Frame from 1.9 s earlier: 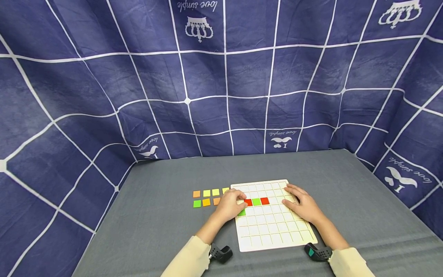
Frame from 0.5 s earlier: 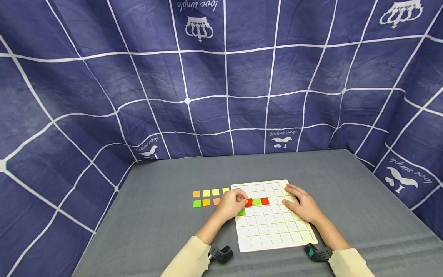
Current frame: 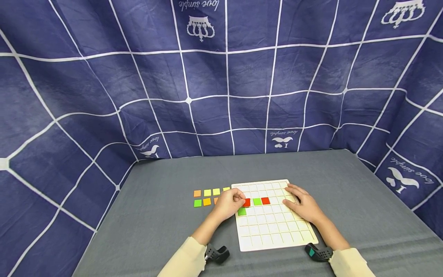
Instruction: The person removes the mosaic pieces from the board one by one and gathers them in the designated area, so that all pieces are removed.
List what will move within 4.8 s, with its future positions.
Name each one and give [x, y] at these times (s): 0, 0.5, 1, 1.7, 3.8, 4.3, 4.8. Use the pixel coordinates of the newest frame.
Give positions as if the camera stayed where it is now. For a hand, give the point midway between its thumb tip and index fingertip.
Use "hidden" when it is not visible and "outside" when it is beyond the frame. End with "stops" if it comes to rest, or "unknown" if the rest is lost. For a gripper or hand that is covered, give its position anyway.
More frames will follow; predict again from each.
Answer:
red square mosaic tile: [246, 203] [240, 204] [236, 204] [231, 206] [219, 210] stops
left hand: [243, 203] [237, 205] [231, 205] [226, 206] [213, 211] [213, 211] [216, 208]

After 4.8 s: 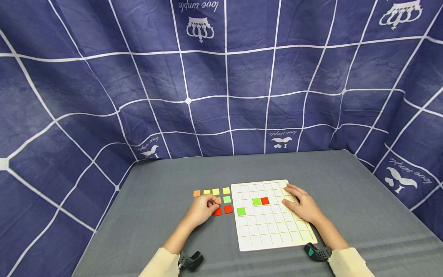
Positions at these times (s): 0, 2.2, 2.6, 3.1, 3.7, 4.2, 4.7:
left hand: [215, 208] [246, 201] [250, 200] [255, 202] [257, 204] [257, 202] [252, 202]

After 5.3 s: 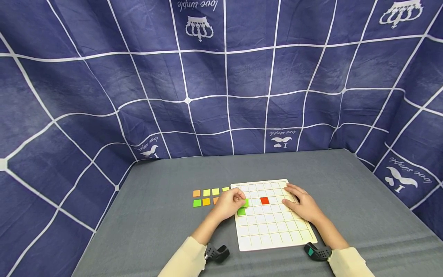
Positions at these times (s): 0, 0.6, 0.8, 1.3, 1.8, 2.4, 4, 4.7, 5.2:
green square mosaic tile: [245, 203] [239, 204] [236, 205] [229, 205] [225, 206] [222, 207] [208, 210] stops
left hand: [243, 203] [237, 204] [233, 204] [227, 205] [223, 207] [219, 207] [205, 210] stops

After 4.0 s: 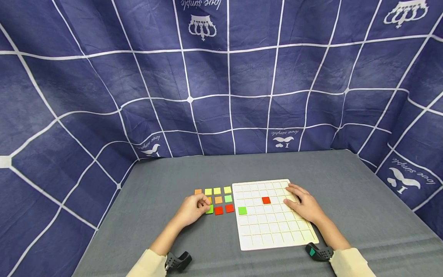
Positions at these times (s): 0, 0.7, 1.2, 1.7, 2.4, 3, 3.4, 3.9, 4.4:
left hand: [206, 209] [206, 212] [206, 212] [209, 208] [222, 206] [232, 204] [239, 203] [245, 203] [252, 203]

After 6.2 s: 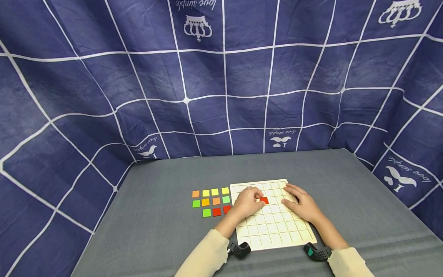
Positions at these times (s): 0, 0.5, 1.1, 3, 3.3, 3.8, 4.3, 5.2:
red square mosaic tile: [264, 201] [264, 200] [265, 201] [231, 203] [228, 203] [224, 204] [218, 205] [209, 206]
left hand: [263, 203] [263, 204] [262, 201] [227, 203] [224, 204] [219, 205] [213, 206] [204, 207]

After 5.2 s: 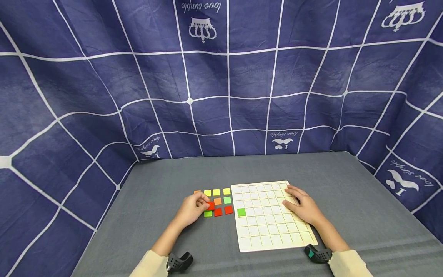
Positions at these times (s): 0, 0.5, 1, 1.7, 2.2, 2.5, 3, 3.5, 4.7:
red square mosaic tile: [210, 206] [203, 208] [199, 211] stops
left hand: [205, 206] [199, 208] [193, 211] [192, 214] [192, 214] [192, 213] [197, 210] [210, 211] [232, 211]

